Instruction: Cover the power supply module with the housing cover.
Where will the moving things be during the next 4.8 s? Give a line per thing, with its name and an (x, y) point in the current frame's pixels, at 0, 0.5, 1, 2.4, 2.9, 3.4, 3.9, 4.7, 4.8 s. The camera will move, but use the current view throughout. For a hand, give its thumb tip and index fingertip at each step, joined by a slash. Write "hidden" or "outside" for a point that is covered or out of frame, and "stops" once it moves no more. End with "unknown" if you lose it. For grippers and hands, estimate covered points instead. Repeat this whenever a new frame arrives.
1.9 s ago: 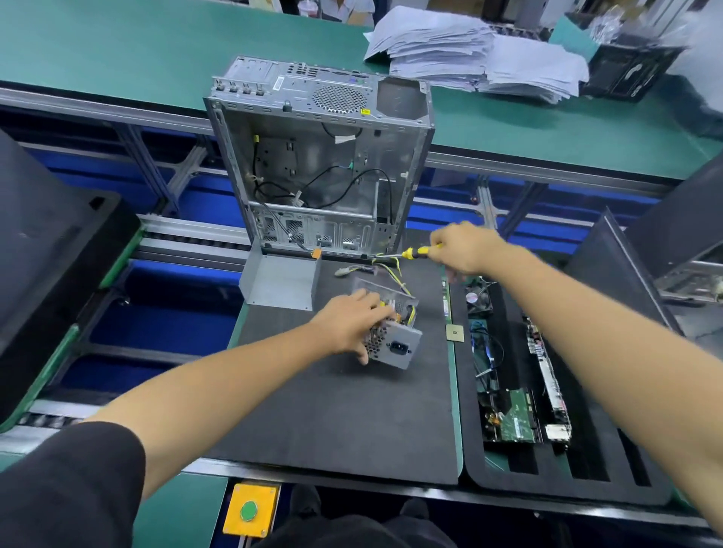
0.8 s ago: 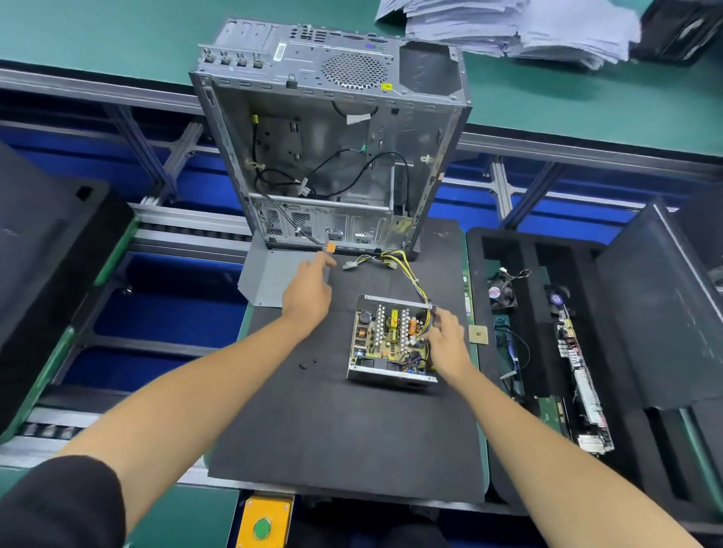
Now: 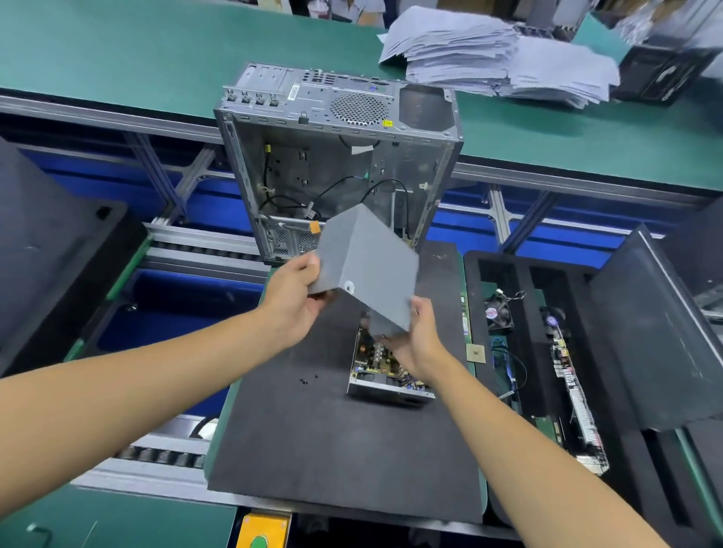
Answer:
gray metal housing cover: (367, 266) (402, 305) (401, 307) (413, 323) (405, 339) (401, 339) (402, 344) (396, 341) (396, 344)
left hand: (318, 262)/(329, 254) (363, 290)/(367, 324) (362, 298)/(364, 318) (396, 315)/(377, 292) (391, 321)/(369, 300) (386, 321)/(369, 308) (388, 325)/(370, 310) (377, 321)/(366, 304) (377, 322)/(365, 305)
right hand: (406, 300)/(377, 302) (436, 311)/(426, 321) (451, 316)/(416, 321) (437, 312)/(425, 320) (428, 321)/(430, 329) (426, 320)/(433, 332) (428, 328)/(429, 339) stops

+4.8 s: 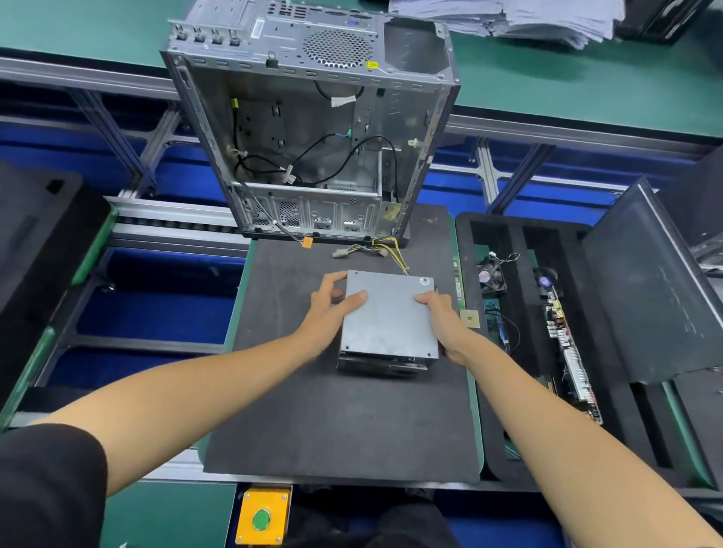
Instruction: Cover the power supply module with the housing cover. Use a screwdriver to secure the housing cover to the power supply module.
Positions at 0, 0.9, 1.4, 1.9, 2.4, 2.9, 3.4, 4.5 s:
gray metal housing cover: (390, 315) (388, 323) (387, 322) (380, 323) (376, 323) (377, 324) (393, 332) (390, 330)
left hand: (369, 294)/(355, 276) (366, 296)/(357, 280) (358, 291)/(354, 283) (396, 262)/(425, 275) (409, 285)/(412, 297) (410, 287)/(411, 294) (403, 362)/(430, 297) (405, 311)/(370, 266)
right hand: (417, 295)/(422, 304) (411, 308)/(410, 311) (423, 304)/(409, 312) (413, 324)/(410, 305) (417, 323)/(424, 309) (415, 320)/(419, 310) (420, 306)/(416, 314) (436, 321)/(436, 331)

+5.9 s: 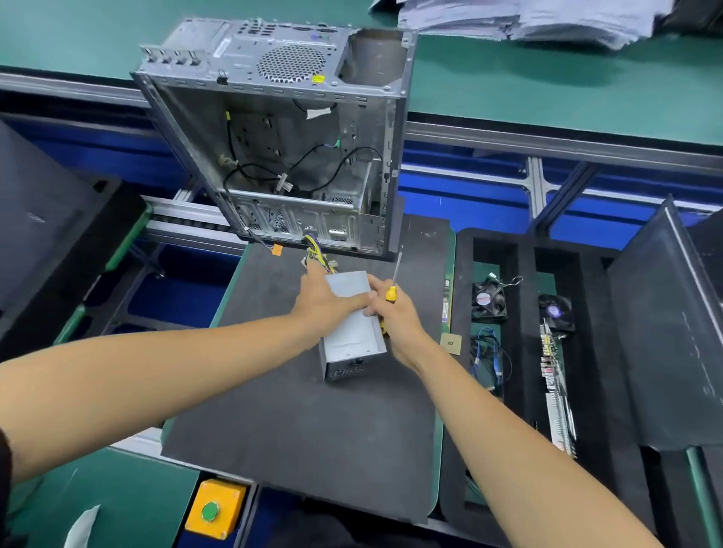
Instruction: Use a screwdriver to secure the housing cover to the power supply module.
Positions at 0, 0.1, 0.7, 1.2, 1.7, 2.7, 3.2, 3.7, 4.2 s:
power supply module with yellow wires: (350, 342) (346, 340) (338, 343) (345, 345) (337, 365) (355, 335) stops
gray metal housing cover: (352, 318) (347, 318) (337, 322) (345, 321) (335, 295) (359, 321) stops
yellow and black screwdriver: (391, 294) (384, 293) (366, 294) (366, 293) (320, 303) (389, 302) (392, 299) stops
left hand: (377, 296)/(335, 276) (367, 299)/(326, 283) (354, 298)/(319, 286) (325, 276)/(305, 280) (314, 286)/(315, 286) (350, 309)/(348, 279) (344, 306)/(345, 276) (343, 308)/(356, 271) (344, 304)/(356, 277)
right hand: (365, 313)/(361, 294) (360, 314)/(362, 298) (356, 308)/(341, 288) (350, 309)/(342, 299) (305, 338)/(331, 306) (365, 306)/(388, 309) (370, 309)/(393, 308) (379, 312)/(399, 312) (381, 311)/(400, 312)

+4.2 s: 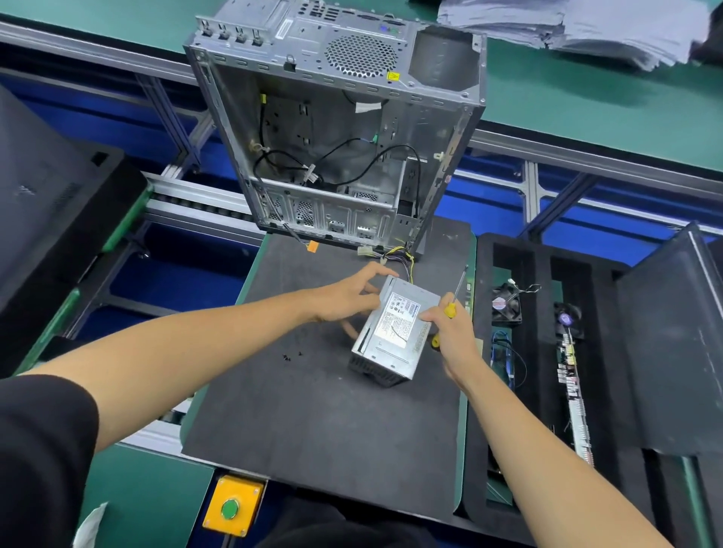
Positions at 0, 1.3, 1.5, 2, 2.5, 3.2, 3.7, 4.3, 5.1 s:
yellow and black screwdriver: (451, 310) (445, 310) (446, 309) (450, 299) (450, 300) (444, 299) (440, 284) (431, 279) (435, 284)
left hand: (385, 308)/(397, 281) (390, 304)/(395, 280) (390, 303)/(395, 281) (396, 287)/(394, 277) (396, 288)/(388, 293) (398, 295)/(390, 290) (416, 299)/(408, 296) (417, 293)/(395, 296) (407, 354)/(398, 292)
right hand: (421, 317)/(441, 319) (406, 315)/(426, 310) (405, 314)/(428, 308) (406, 298)/(435, 303) (404, 300)/(433, 302) (408, 300)/(430, 307) (408, 299)/(419, 296) (410, 292)/(410, 296) (417, 284)/(417, 292)

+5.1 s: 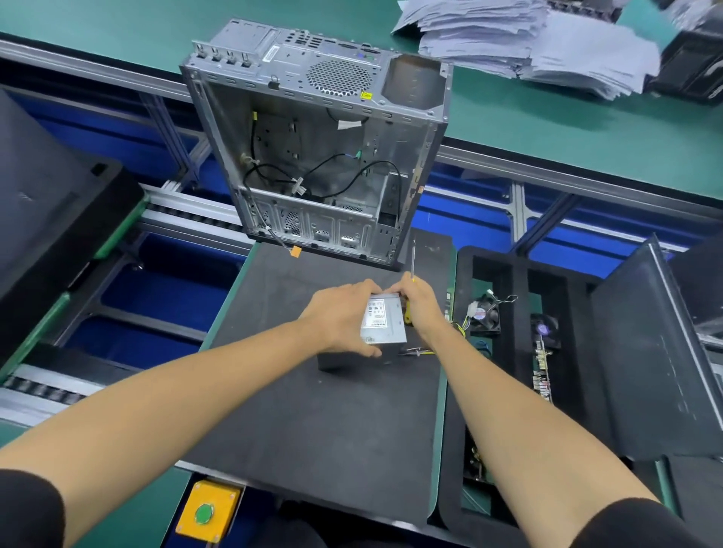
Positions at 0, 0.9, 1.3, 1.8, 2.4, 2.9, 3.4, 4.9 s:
power supply module with yellow wires: (375, 336) (362, 349) (362, 346) (362, 357) (351, 356) stops
gray metal housing cover: (381, 320) (366, 336) (365, 335) (362, 347) (348, 347) stops
yellow and black screwdriver: (410, 288) (430, 313) (426, 316) (423, 309) (393, 309) (374, 319) (373, 314) (365, 290)
left hand: (382, 354)/(375, 296) (355, 303)/(343, 305) (353, 290)/(349, 299) (336, 301)/(344, 312) (289, 336)/(285, 331) (272, 358)/(273, 356) (274, 344)/(273, 350) (326, 300)/(336, 295)
right hand: (393, 288)/(393, 295) (412, 311)/(420, 324) (423, 314)/(418, 325) (405, 319)/(400, 326) (398, 320)/(396, 313) (381, 330)/(381, 320) (373, 318)/(379, 318) (366, 291)/(377, 291)

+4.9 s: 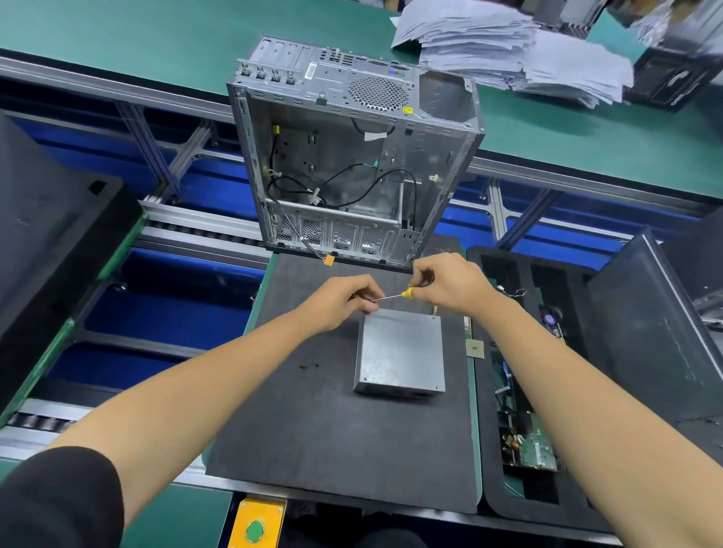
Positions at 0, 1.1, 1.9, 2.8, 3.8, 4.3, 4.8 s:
yellow and black screwdriver: (408, 293) (404, 298) (385, 283) (382, 285) (380, 285) (378, 281) (383, 285)
left hand: (365, 305)/(375, 300) (371, 321)/(377, 306) (382, 310)/(377, 298) (381, 308)/(380, 300) (373, 303)/(383, 302) (378, 304)/(375, 304) (380, 309)/(381, 300)
right hand: (409, 294)/(421, 293) (404, 301)/(411, 295) (392, 272)/(389, 268) (383, 267)/(391, 259) (385, 260)/(389, 259) (383, 272)/(371, 255) (379, 271)/(385, 262)

